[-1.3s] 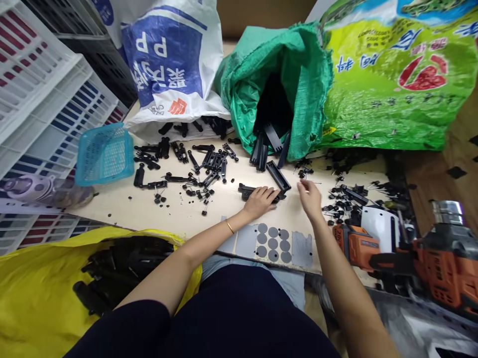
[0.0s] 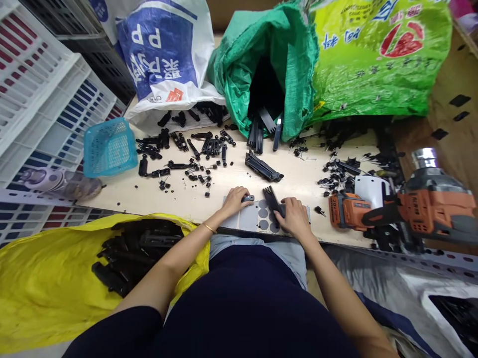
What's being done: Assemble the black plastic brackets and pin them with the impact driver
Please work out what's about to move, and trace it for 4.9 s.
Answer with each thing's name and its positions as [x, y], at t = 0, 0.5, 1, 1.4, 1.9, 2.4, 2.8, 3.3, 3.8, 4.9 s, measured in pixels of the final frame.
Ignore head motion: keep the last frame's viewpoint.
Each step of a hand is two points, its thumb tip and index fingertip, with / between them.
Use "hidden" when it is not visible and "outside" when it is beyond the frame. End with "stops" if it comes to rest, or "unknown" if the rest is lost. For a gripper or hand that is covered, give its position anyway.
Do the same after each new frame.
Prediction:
black plastic channel piece: [273, 202] [268, 198] [266, 203] [265, 203] [267, 203] [266, 203] [265, 205] [265, 206] [271, 211] [254, 206]
short black plastic link: [247, 198] [253, 198] [255, 200] [257, 199] [258, 199] [258, 199] [258, 201] [259, 203] hidden hidden
left hand: [252, 202]/[250, 198] [255, 199]/[256, 194] [258, 200]/[258, 194] [257, 199]/[258, 194] [256, 200]/[256, 194] [257, 202]/[258, 196] [257, 199]/[260, 193] [259, 202]/[264, 196] [261, 197]/[265, 192] [248, 205]/[255, 200]
right hand: [276, 210]/[280, 203] [265, 200]/[270, 195] [265, 206]/[264, 198] [264, 206]/[262, 197] [263, 205]/[263, 198] [262, 206]/[263, 199] [264, 207]/[262, 199] [264, 210]/[261, 197] unknown

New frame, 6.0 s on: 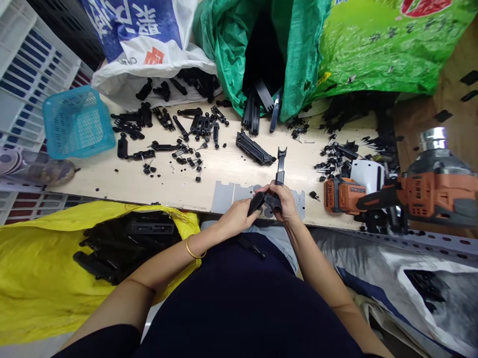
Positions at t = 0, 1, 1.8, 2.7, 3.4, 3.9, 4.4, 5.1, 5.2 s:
black plastic channel piece: [255, 204] [267, 202] [253, 183] [254, 181] [253, 181] [253, 181] [253, 181] [261, 183] [269, 196]
short black plastic link: [256, 250] [258, 246] [232, 193] [234, 192] [234, 192] [234, 193] [233, 194] [245, 208] [255, 225]
forked black plastic arm: [280, 173] [298, 174] [288, 190] [287, 189] [291, 189] [294, 188] [294, 190] [302, 175] [313, 186]
metal pin with black cap: hidden hidden hidden [200, 161] [227, 173] [236, 178] hidden hidden hidden
left hand: [259, 211]/[258, 210] [264, 212]/[265, 206] [257, 190]/[264, 179] [200, 168]/[199, 166] [229, 174]/[232, 173] [235, 178]/[238, 176] [234, 179]/[235, 178] [249, 192]/[251, 190] [257, 205]/[262, 198]
right hand: [270, 185]/[266, 193] [280, 183]/[277, 193] [311, 193]/[309, 190] [296, 188]/[300, 188] [270, 182]/[268, 180] [272, 185]/[268, 177] [269, 193]/[270, 177] [303, 189]/[303, 182] [300, 180]/[286, 183]

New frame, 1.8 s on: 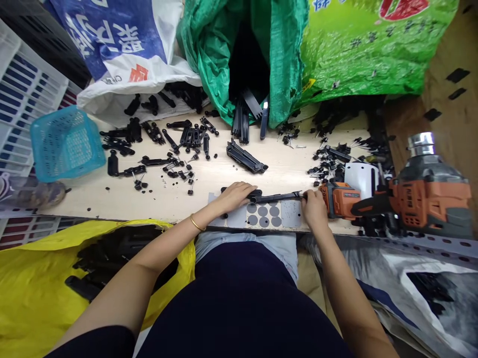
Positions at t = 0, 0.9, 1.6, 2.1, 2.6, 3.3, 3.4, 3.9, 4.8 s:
black plastic channel piece: [245, 193] [245, 191] [244, 191] [245, 191] [245, 191] [252, 193] [260, 207] [264, 209] [264, 219]
short black plastic link: [224, 204] [227, 203] [227, 203] [227, 204] [226, 204] [239, 218] [248, 237] [261, 247] [261, 250]
forked black plastic arm: [282, 197] [278, 198] [282, 198] [286, 197] [286, 198] [293, 183] [304, 195] [306, 184] [315, 195]
metal pin with black cap: hidden [190, 173] [217, 185] [227, 189] hidden hidden hidden hidden hidden
left hand: [249, 200]/[256, 188] [190, 181]/[190, 178] [219, 186]/[222, 184] [226, 189]/[228, 187] [225, 190]/[227, 188] [241, 203]/[243, 200] [249, 216]/[254, 209] [271, 224]/[260, 225] [273, 196]/[279, 214]
right hand: [305, 198]/[303, 195] [287, 197]/[292, 196] [261, 192]/[259, 189] [264, 195]/[259, 187] [262, 202]/[262, 186] [294, 198]/[295, 190] [289, 190]/[277, 192] [294, 179]/[283, 194] [300, 190]/[285, 202]

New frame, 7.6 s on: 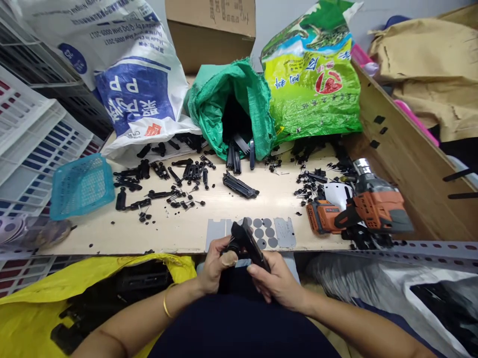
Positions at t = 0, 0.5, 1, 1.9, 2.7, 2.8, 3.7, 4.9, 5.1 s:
black plastic channel piece: [250, 247] [251, 233] [250, 195] [246, 193] stops
forked black plastic arm: [255, 254] [263, 229] [259, 199] [254, 191] stops
black plastic channel piece: [237, 160] [237, 160] [237, 160] [266, 207] [249, 216] stops
left hand: [234, 252]/[249, 249] [258, 244]/[256, 225] [262, 208]/[265, 195] [219, 179]/[215, 173] [247, 224]/[247, 214] [246, 221]/[246, 213] [244, 221]/[244, 215] [245, 215]/[248, 210] [248, 215]/[250, 210]
right hand: [248, 266]/[250, 271] [242, 211]/[241, 205] [261, 189]/[253, 183] [264, 217]/[268, 211] [253, 223]/[252, 211] [253, 225]/[252, 212] [252, 225]/[249, 211] [252, 226]/[249, 209] [253, 225]/[249, 207]

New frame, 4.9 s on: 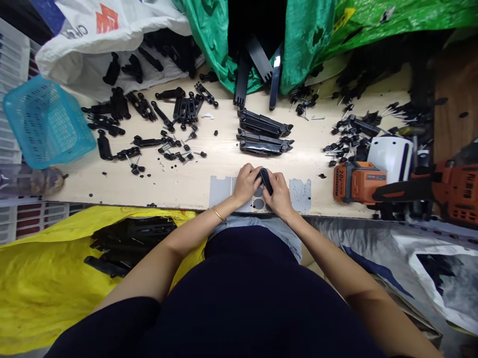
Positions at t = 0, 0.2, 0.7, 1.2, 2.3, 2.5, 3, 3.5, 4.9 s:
black plastic channel piece: [266, 181] [267, 179] [273, 187] [274, 186] [266, 185] [260, 180] [267, 193] [268, 198] [272, 204]
short black plastic link: [258, 175] [257, 173] [258, 174] [259, 170] [240, 206] [258, 216] [261, 230] [262, 239] [264, 244]
forked black plastic arm: hidden hidden hidden [365, 95] [302, 176] [302, 175] [316, 178] [309, 179] [316, 176]
left hand: [258, 174]/[262, 167] [261, 174]/[265, 168] [261, 173]/[267, 167] [262, 171]/[266, 165] [258, 188]/[260, 183] [266, 185]/[261, 183] [278, 207]/[275, 194] [271, 209]/[272, 200] [264, 216]/[269, 202]
right hand: [265, 187]/[263, 167] [266, 186]/[265, 164] [304, 142]/[299, 140] [360, 90]/[357, 92] [293, 177]/[304, 184] [295, 176]/[306, 176] [310, 168]/[296, 185] [309, 168]/[298, 188] [313, 172]/[293, 188]

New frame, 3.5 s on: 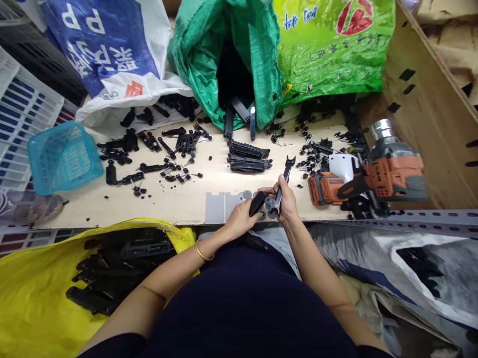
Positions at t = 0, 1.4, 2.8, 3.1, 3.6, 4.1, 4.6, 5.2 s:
black plastic channel piece: [256, 204] [259, 208] [249, 191] [245, 190] stops
short black plastic link: [255, 243] [257, 246] [227, 204] [226, 199] [226, 199] [226, 199] [226, 202] [228, 204]
forked black plastic arm: [283, 182] [286, 177] [275, 199] [275, 199] [275, 199] [275, 199] [275, 199] [281, 196]
metal pin with black cap: hidden hidden hidden [288, 154] [290, 157] [292, 160] [271, 189] hidden
left hand: [260, 213]/[260, 206] [254, 220]/[257, 207] [237, 186]/[245, 180] [199, 175]/[206, 173] [227, 176]/[223, 174] [226, 178]/[224, 176] [228, 186]/[230, 184] [230, 190]/[231, 186]
right hand: [281, 173]/[277, 191] [283, 174]/[273, 190] [289, 154]/[283, 150] [287, 156]/[286, 155] [313, 159]/[307, 153] [291, 160]/[292, 158] [269, 190]/[269, 188] [261, 191]/[261, 191]

